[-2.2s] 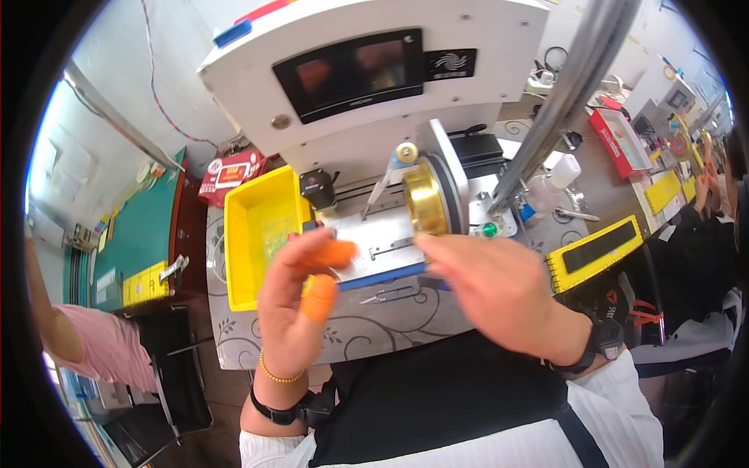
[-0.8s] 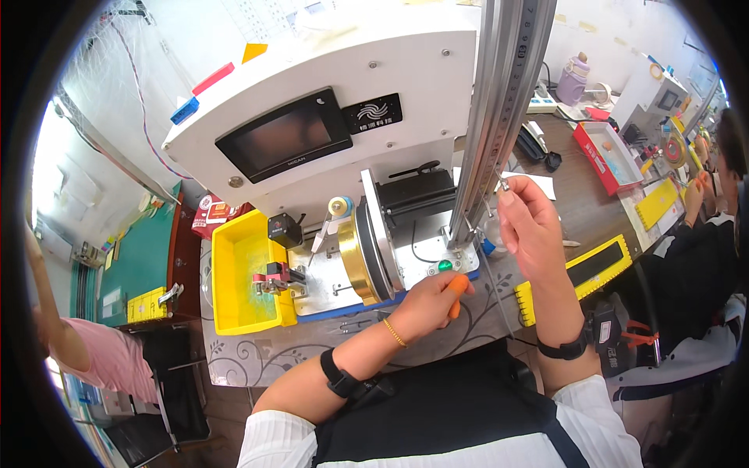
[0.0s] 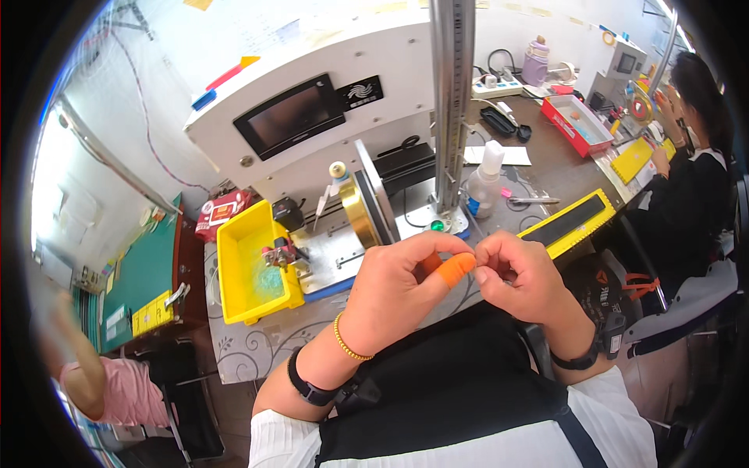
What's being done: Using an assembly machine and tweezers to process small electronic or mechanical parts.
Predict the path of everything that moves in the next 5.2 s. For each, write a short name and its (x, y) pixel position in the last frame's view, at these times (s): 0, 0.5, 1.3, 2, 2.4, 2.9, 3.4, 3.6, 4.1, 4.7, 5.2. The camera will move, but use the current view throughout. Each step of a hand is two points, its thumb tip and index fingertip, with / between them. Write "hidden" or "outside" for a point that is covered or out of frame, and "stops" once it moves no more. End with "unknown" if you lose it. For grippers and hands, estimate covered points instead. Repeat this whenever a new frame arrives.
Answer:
left hand: (460, 267)/(461, 248) (472, 269)/(468, 248) (509, 281)/(520, 261) (509, 283)/(521, 261) (511, 283)/(523, 261) (512, 279)/(522, 260) (491, 198)/(523, 196) (459, 163)/(488, 163) (464, 207)/(475, 214) (447, 255)/(452, 266) (364, 263)/(362, 249)
right hand: (478, 274)/(478, 264) (504, 271)/(500, 265) (564, 259)/(567, 260) (548, 273)/(552, 269) (549, 269)/(554, 267) (608, 309)/(611, 311) (574, 207)/(571, 206) (504, 132)/(502, 136) (493, 136)/(492, 142) (465, 200)/(461, 207) (418, 203)/(414, 209)

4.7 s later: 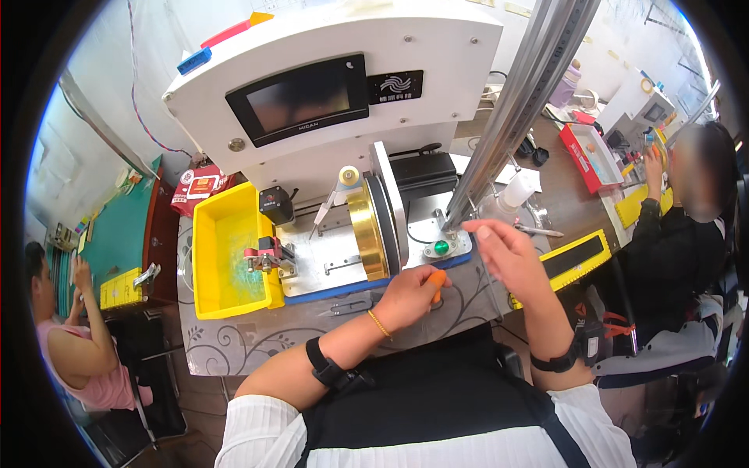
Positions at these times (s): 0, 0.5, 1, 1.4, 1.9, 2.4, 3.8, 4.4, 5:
left hand: (444, 274)/(447, 285) (362, 281)/(361, 264) (382, 231)/(395, 222) (344, 275)/(343, 267) (293, 281)/(291, 277) (326, 263)/(351, 252) (339, 247)/(348, 246) (311, 247)/(330, 235) (276, 266)/(283, 270)
right hand: (480, 227)/(472, 231) (428, 218)/(420, 222) (406, 211)/(398, 206) (425, 281)/(419, 266) (298, 257)/(302, 253) (303, 214)/(304, 199) (351, 250)/(340, 233) (320, 234)/(317, 229) (340, 328)/(320, 312)

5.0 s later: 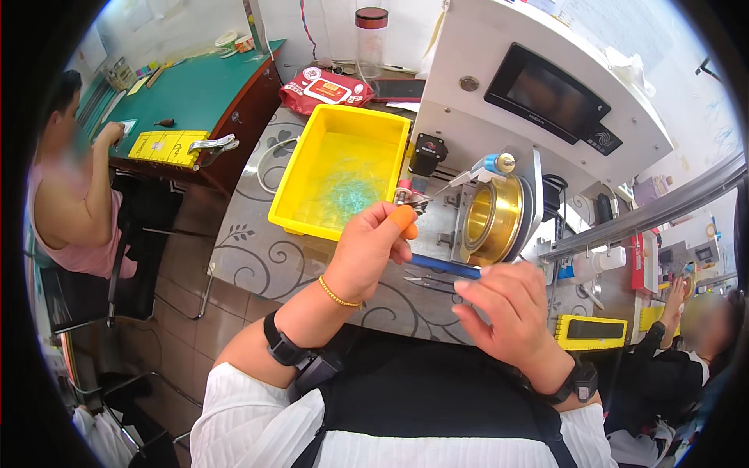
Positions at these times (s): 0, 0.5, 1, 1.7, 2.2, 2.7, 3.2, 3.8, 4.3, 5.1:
small white squeeze bottle with nozzle: (611, 259) (611, 259) (611, 259) (611, 259) (611, 259) (611, 259) (611, 259) (611, 259) (627, 269) (534, 133)
left hand: (407, 211)/(410, 219) (396, 212)/(396, 218) (394, 214)/(392, 220) (394, 212)/(394, 219) (394, 217)/(394, 223) (392, 214)/(391, 219) (394, 208)/(394, 213) (385, 213)/(383, 218) (402, 213)/(405, 216) (409, 231)/(406, 223)
right hand: (461, 303)/(465, 281) (475, 308)/(478, 303) (475, 313)/(478, 309) (477, 312)/(479, 310) (481, 316)/(483, 312) (479, 316)/(482, 313) (482, 309)/(485, 307) (584, 294)/(589, 288) (624, 268)/(624, 269) (548, 129)/(533, 120)

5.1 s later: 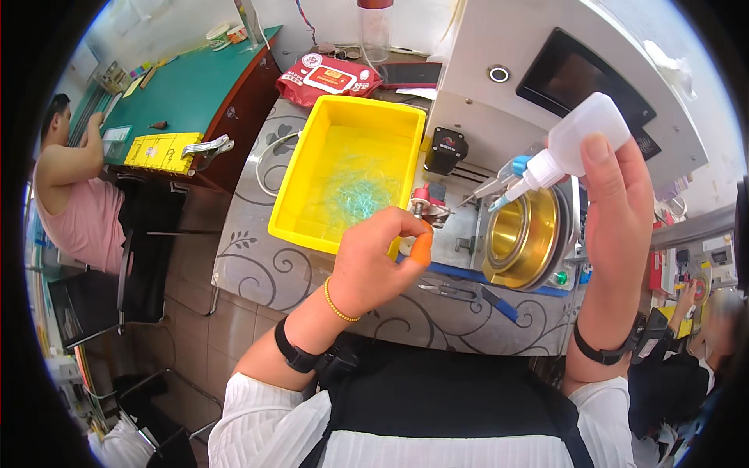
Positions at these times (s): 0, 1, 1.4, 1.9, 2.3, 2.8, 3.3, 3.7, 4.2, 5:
small white squeeze bottle with nozzle: (577, 140) (552, 187) (559, 191) (558, 188) (682, 290) (643, 266) (636, 267) stops
dark metal thread snips: (449, 291) (449, 291) (449, 291) (449, 291) (449, 291) (449, 291) (447, 289) (467, 316) (467, 242) (464, 223)
left hand: (424, 241)/(421, 233) (422, 239)/(416, 234) (422, 239)/(416, 234) (420, 237)/(413, 233) (399, 232)/(395, 229) (393, 228)/(388, 221) (423, 217)/(419, 209) (474, 208)/(471, 197) (465, 186)/(462, 183) (466, 187)/(462, 185)
right hand: (594, 138)/(572, 120) (540, 204)/(559, 167) (551, 202)/(567, 174) (549, 200)/(563, 173) (690, 301)/(688, 264) (657, 274)/(663, 267) (460, 300)/(466, 289) (470, 321)/(477, 312) (479, 255)/(496, 244) (472, 240)/(489, 238)

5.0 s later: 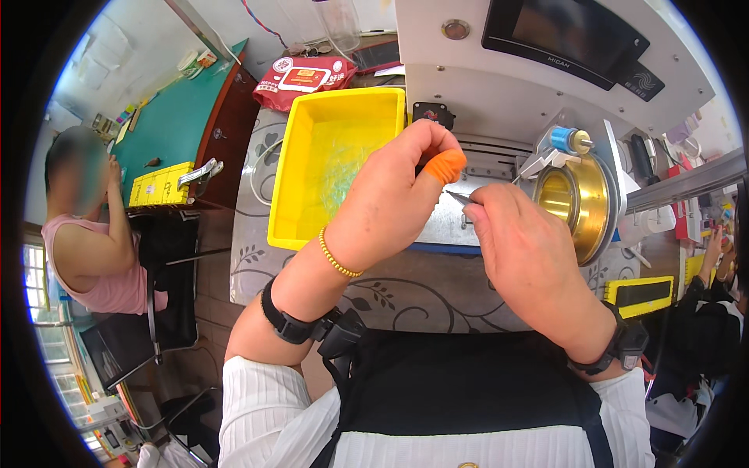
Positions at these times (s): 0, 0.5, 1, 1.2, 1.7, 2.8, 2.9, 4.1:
dark metal thread snips: (463, 200) (461, 236) (458, 262) stops
left hand: (456, 162)/(452, 161) (331, 173)/(330, 165) (337, 179)/(320, 138) (345, 188)/(329, 146) (520, 275)/(540, 225) (589, 242)/(580, 261) (589, 244)/(580, 263) (608, 326)/(634, 309)
right hand: (472, 218)/(490, 214) (452, 258)/(457, 244) (472, 204)/(476, 195) (469, 199)/(473, 193) (593, 265)/(602, 261) (667, 202)/(661, 198) (666, 204)/(659, 200) (633, 329)/(635, 331)

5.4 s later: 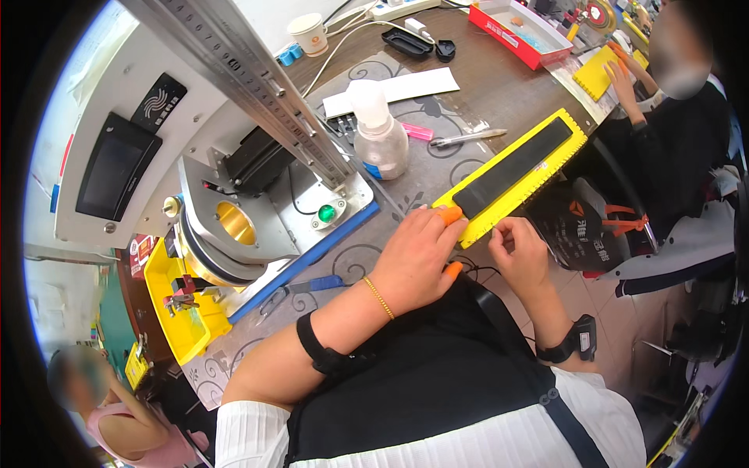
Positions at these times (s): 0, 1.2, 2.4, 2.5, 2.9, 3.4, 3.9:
left hand: (455, 267)/(466, 223) (317, 152)/(356, 132) (325, 262)/(345, 269) (318, 268)/(336, 277) (310, 278)/(324, 288) (261, 330)/(253, 303) (358, 260)/(351, 212)
right hand: (495, 236)/(500, 230) (333, 72)/(342, 72) (347, 173)/(347, 180) (336, 193)/(335, 198) (359, 184)/(356, 189) (323, 217)/(327, 211) (350, 254)/(347, 244)

